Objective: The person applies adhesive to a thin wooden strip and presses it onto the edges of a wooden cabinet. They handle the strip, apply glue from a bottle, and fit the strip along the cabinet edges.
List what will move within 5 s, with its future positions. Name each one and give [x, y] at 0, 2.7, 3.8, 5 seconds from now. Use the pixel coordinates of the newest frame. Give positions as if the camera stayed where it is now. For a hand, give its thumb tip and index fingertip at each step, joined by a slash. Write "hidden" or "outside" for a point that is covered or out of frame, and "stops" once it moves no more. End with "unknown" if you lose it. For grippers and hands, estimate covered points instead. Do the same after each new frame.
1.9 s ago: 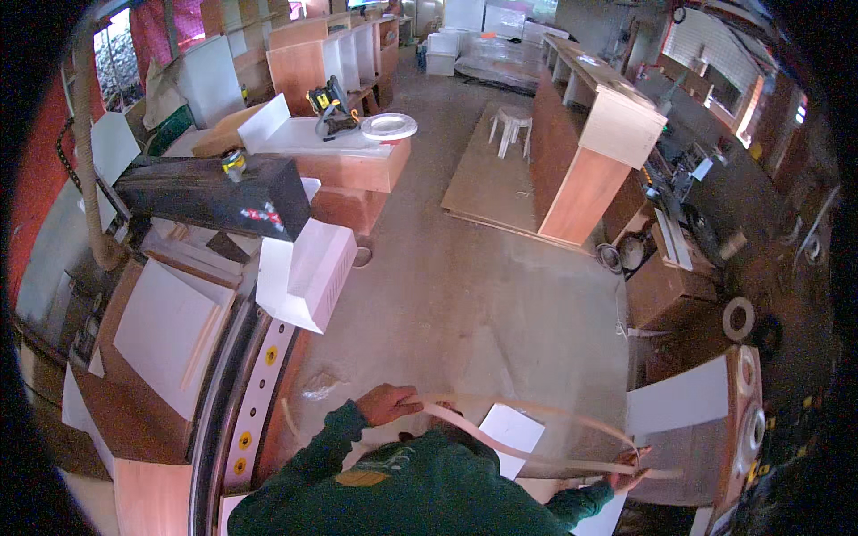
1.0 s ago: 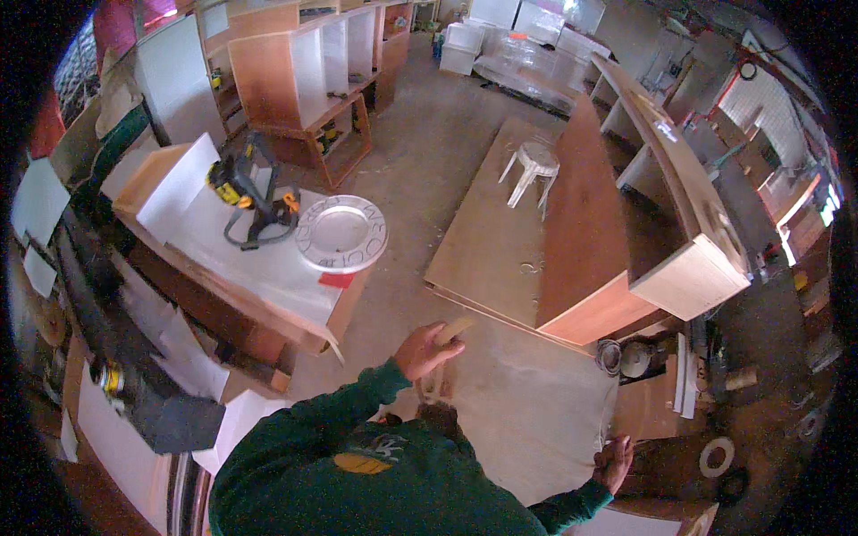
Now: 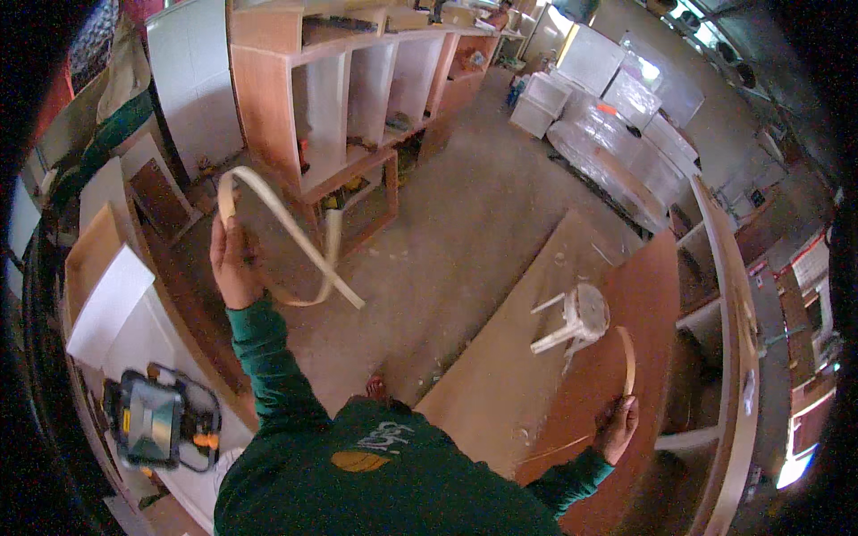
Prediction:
thin wooden edging strip: [629, 362] [430, 52] [354, 179] [253, 139]
thin wooden edging strip: [268, 198] hidden [318, 2] [318, 2]
left hand: [231, 221]/[235, 205] [371, 21]/[356, 13] [268, 224]/[266, 230] [276, 170]/[235, 178]
right hand: [629, 400]/[621, 399] [440, 62]/[438, 63] [425, 137]/[425, 138] [288, 100]/[296, 114]

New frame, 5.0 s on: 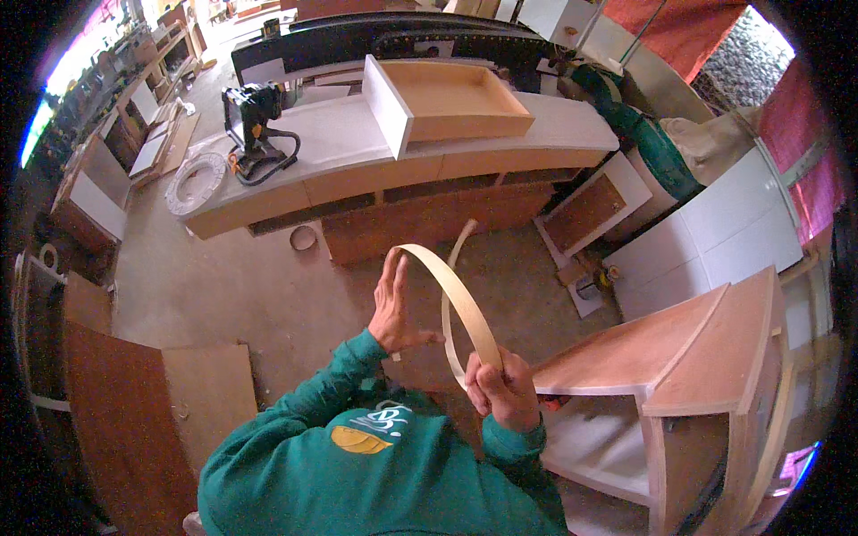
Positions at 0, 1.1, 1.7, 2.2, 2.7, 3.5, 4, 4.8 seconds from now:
thin wooden edging strip: [459, 295] [576, 197] [375, 133] [291, 101] [325, 106] [319, 114] [355, 108] [363, 114]
left hand: [440, 336]/[406, 257] [429, 282]/[444, 294] [353, 89]/[367, 86] [308, 131]/[313, 134] [316, 149]/[308, 149] [321, 161]/[309, 152] [341, 167]/[325, 159] [348, 158]/[330, 142]
right hand: [484, 367]/[469, 382] [696, 256]/[685, 241] [568, 207]/[560, 206] [532, 239]/[530, 239] [503, 246]/[507, 246] [477, 256]/[485, 256] [450, 261]/[461, 260] [449, 315]/[464, 316]

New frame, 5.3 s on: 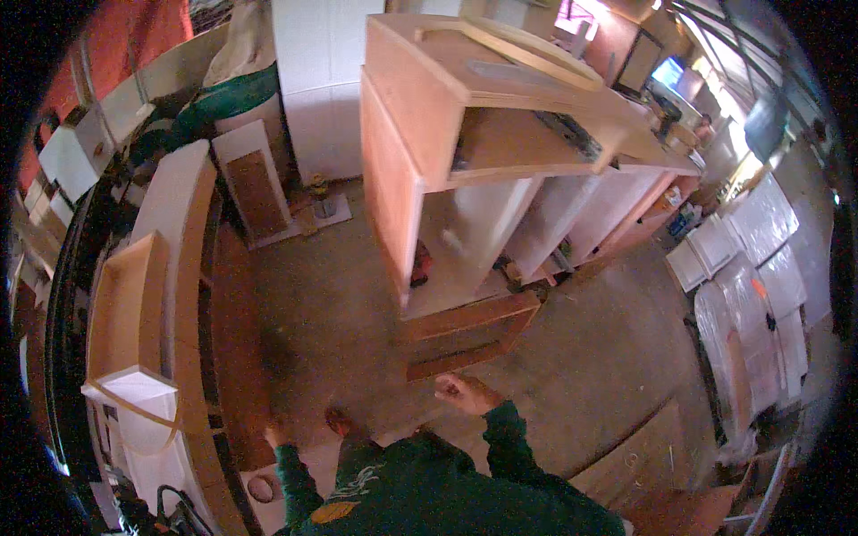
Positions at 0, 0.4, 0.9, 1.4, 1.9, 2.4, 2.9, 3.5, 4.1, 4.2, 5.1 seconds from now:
thin wooden edging strip: [530, 54] [530, 54] [530, 54] [556, 21] [715, 186] [650, 280] [557, 180] [571, 108] [569, 106] [560, 107] [437, 389]
left hand: [283, 416]/[265, 409] [346, 438]/[339, 434] [364, 346]/[362, 345] [320, 309]/[315, 299] [696, 226]/[701, 189] [614, 299]/[608, 297] [445, 206]/[443, 216] [427, 107]/[396, 99] [365, 106]/[341, 89] [379, 105]/[358, 86] [353, 451]/[336, 448]
right hand: [437, 395]/[439, 381] [495, 389]/[498, 377] [600, 251]/[596, 235] [604, 36]/[599, 28] [759, 258]/[763, 249] [689, 281]/[690, 274] [656, 171]/[658, 166] [671, 149]/[677, 139] [660, 133]/[662, 133] [661, 138]/[661, 133] [535, 350]/[531, 345]

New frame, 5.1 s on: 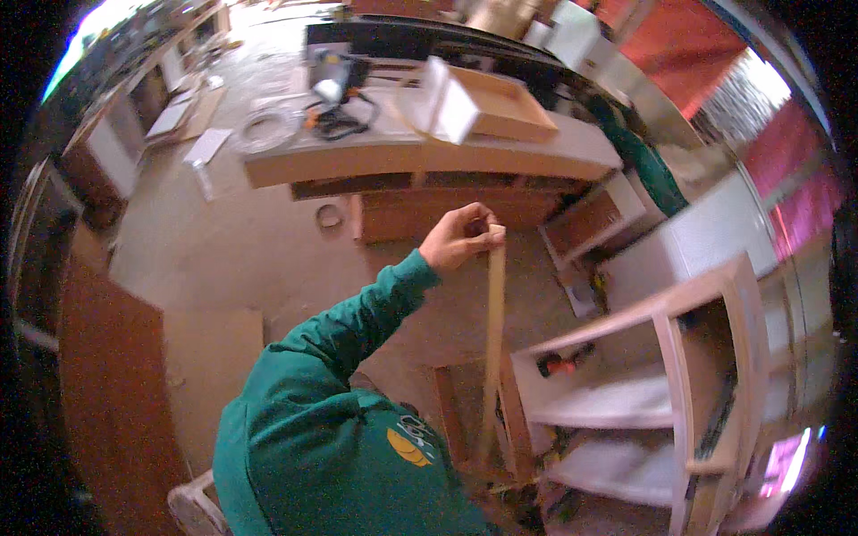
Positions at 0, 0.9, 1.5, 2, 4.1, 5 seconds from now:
thin wooden edging strip: [493, 348] [348, 369] [282, 372] [233, 408] [245, 480] outside
left hand: [504, 236]/[497, 228] [285, 322]/[282, 318] [282, 440]/[283, 448] [241, 438]/[246, 435] [307, 517]/[309, 517] outside
right hand: [504, 458]/[506, 456] [292, 319]/[297, 319] [290, 295]/[299, 292] [224, 378]/[232, 370] [173, 427]/[175, 412] outside

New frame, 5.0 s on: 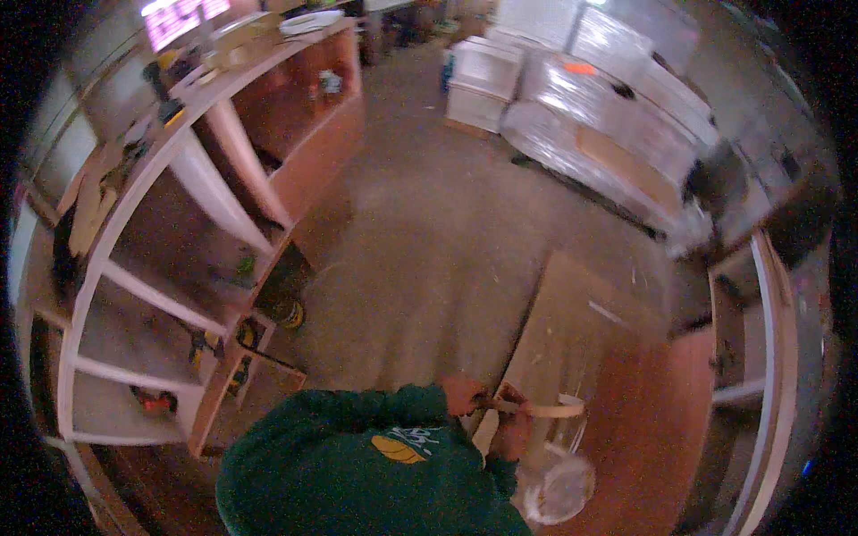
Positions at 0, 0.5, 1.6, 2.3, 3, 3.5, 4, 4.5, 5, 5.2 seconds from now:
thin wooden edging strip: [536, 409] [532, 293] [320, 96] [330, 129] [371, 70] [384, 90] [384, 89] [398, 88] [415, 101] [420, 107]
glue bottle with orange cap: hidden hidden [315, 97] [317, 106] [379, 89] [399, 106] [405, 103] [413, 101] [421, 104] [425, 104]
left hand: [483, 404]/[477, 399] [469, 301]/[462, 301] [335, 102]/[311, 106] [332, 130]/[316, 135] [373, 82]/[360, 70] [389, 102]/[374, 93] [391, 103]/[376, 97] [403, 101]/[387, 94] [421, 112]/[403, 104] [429, 117]/[409, 114]
right hand: [520, 405]/[509, 393] [620, 289]/[604, 284] [334, 130]/[330, 125] [307, 118]/[309, 111] [376, 77]/[353, 89] [391, 90]/[369, 105] [399, 88]/[372, 109] [407, 85]/[376, 109] [419, 89]/[397, 112] [425, 90]/[404, 112]

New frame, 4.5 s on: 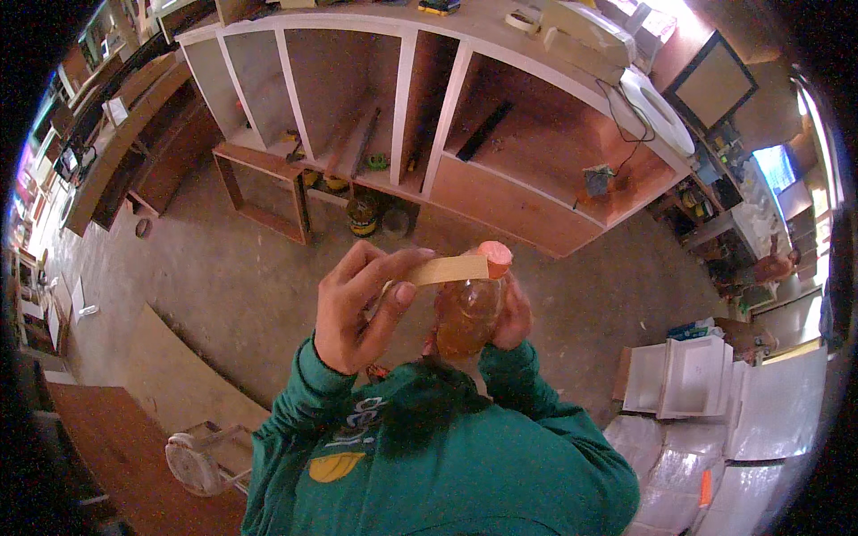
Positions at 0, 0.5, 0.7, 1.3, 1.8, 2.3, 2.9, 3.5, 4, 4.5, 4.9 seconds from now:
thin wooden edging strip: [445, 271] [433, 310] [431, 323] [403, 334] [399, 353] [395, 351] [408, 346] [413, 335] [421, 333] [436, 330] [442, 328]
glue bottle with orange cap: [472, 306] [474, 321] [474, 329] [443, 334] [429, 343] [425, 312] [376, 195] [383, 190] [387, 192] [408, 191] [426, 187]
left hand: [405, 287]/[419, 252] [407, 326]/[412, 288] [410, 341]/[411, 303] [414, 343]/[414, 310] [406, 348]/[403, 316] [368, 309]/[361, 280] [357, 277]/[368, 261] [288, 270]/[305, 253] [288, 275]/[304, 258] [305, 276]/[316, 266] [328, 278]/[336, 268]
right hand: [513, 287]/[467, 247] [517, 311]/[466, 284] [510, 323]/[466, 295] [458, 342]/[432, 307] [433, 345]/[415, 322] [440, 305]/[403, 254] [420, 190]/[370, 156] [474, 149]/[357, 144] [463, 156]/[365, 142] [480, 155]/[383, 149] [498, 156]/[398, 152]

